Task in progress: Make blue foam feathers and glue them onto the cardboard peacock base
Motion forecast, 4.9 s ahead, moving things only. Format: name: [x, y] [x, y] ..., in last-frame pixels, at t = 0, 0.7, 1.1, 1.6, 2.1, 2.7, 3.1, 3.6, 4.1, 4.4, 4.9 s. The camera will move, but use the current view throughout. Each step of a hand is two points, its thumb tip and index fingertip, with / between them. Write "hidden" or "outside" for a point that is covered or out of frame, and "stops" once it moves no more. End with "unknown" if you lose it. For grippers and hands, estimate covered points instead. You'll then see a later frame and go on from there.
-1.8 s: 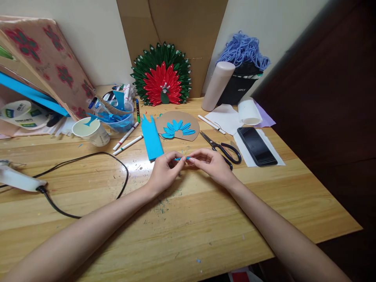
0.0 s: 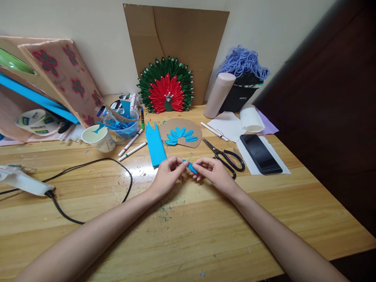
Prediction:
small pleated blue feather: [190, 167] [192, 167] [192, 164] [187, 163] [72, 215] outside outside outside outside outside [4, 230]
white hot glue gun: [22, 181] [22, 181] [22, 181] [22, 181] [22, 181] [24, 186] [43, 210] [43, 210] [46, 208] [47, 206] [49, 206]
left hand: [191, 162]/[185, 169] [189, 164]/[185, 169] [188, 162]/[184, 168] [183, 161]/[180, 168] [52, 223]/[58, 232] outside outside outside outside outside outside/[6, 238]
right hand: [192, 167]/[191, 170] [195, 163]/[195, 168] [191, 169]/[195, 173] [192, 169]/[195, 173] [154, 194]/[154, 192] [20, 199]/[32, 197] [34, 224]/[51, 222] [34, 225]/[52, 228] [39, 222]/[62, 231] [38, 222]/[61, 229] [37, 220]/[54, 224]

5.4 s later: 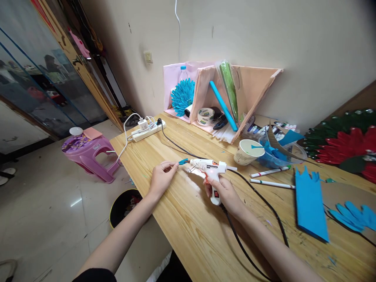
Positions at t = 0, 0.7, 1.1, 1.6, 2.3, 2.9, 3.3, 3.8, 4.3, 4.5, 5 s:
small pleated blue feather: [183, 162] [184, 164] [183, 164] [179, 160] [284, 195] outside outside outside outside outside outside
white hot glue gun: [211, 172] [211, 172] [213, 172] [211, 154] [192, 145] stops
left hand: [178, 164]/[180, 167] [179, 165]/[182, 166] [179, 165]/[181, 167] [173, 162]/[176, 164] [277, 187]/[272, 193] outside outside outside outside outside outside
right hand: [207, 176]/[206, 187] [207, 177]/[208, 190] [208, 177]/[210, 190] [206, 158]/[203, 166] [308, 213]/[296, 205] outside outside outside outside outside outside

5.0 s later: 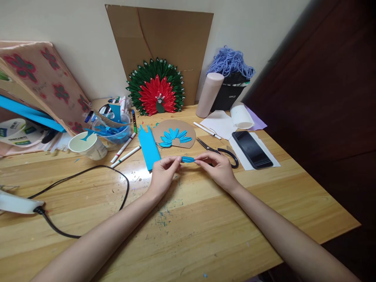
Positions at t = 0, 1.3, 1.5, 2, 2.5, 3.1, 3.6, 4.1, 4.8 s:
left hand: [182, 158]/[184, 161] [184, 160]/[188, 168] [184, 160]/[188, 168] [184, 160]/[187, 169] [181, 158]/[186, 167] [184, 159]/[186, 170] [182, 159]/[186, 168] [183, 160]/[186, 168] [187, 164]/[187, 175]
right hand: [196, 162]/[195, 160] [195, 163]/[194, 164] [195, 163]/[193, 165] [196, 163]/[195, 163] [198, 159]/[197, 158] [196, 161]/[196, 162] [225, 137]/[224, 144] [215, 146]/[215, 145] [196, 163]/[195, 165]

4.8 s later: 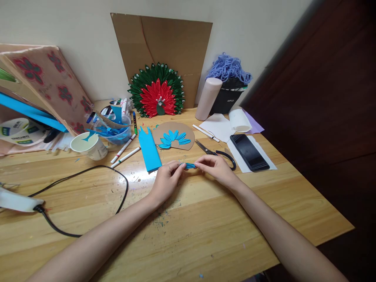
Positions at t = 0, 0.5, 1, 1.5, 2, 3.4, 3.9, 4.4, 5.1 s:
right hand: [194, 165]/[194, 167] [205, 154]/[205, 153] [206, 151]/[205, 155] [201, 158]/[200, 156] [196, 164]/[194, 166] [194, 166]/[194, 167] [194, 166]/[196, 168] [192, 167]/[195, 168] [192, 168]/[192, 168]

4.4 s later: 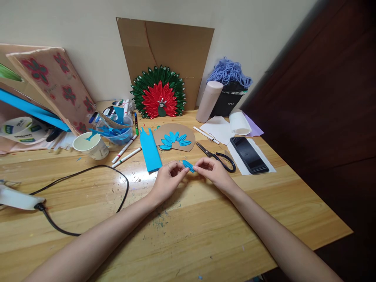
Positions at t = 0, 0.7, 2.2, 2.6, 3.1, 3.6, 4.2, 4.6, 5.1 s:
small pleated blue feather: [189, 166] [187, 166] [183, 177] [136, 200] outside outside outside stops
white hot glue gun: [14, 197] [14, 197] [14, 197] [14, 197] [14, 197] [26, 204] [29, 224] [23, 226] [16, 228]
right hand: [192, 168]/[195, 169] [193, 169]/[193, 169] [195, 182]/[189, 183] [159, 199]/[148, 203] [37, 213]/[38, 203] [17, 224]/[27, 219] [29, 236]/[46, 233] [31, 235]/[54, 233] [30, 234]/[54, 233]

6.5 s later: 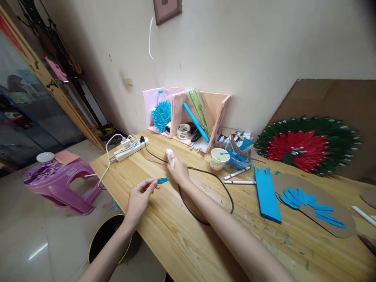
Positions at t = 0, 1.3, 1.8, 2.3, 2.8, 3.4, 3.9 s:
small pleated blue feather: [163, 180] outside outside outside outside [353, 257] [340, 258]
rounded cardboard base with blue feathers: [310, 203] [310, 203] [310, 203] [306, 194] [313, 197] [280, 212] [277, 217]
left hand: [158, 181]/[159, 182] outside outside [299, 179]/[291, 174] [318, 184]/[299, 178] [273, 201]/[262, 196] [269, 201]/[260, 197]
right hand: [169, 164]/[170, 163] outside outside outside outside outside [357, 264]/[375, 281]

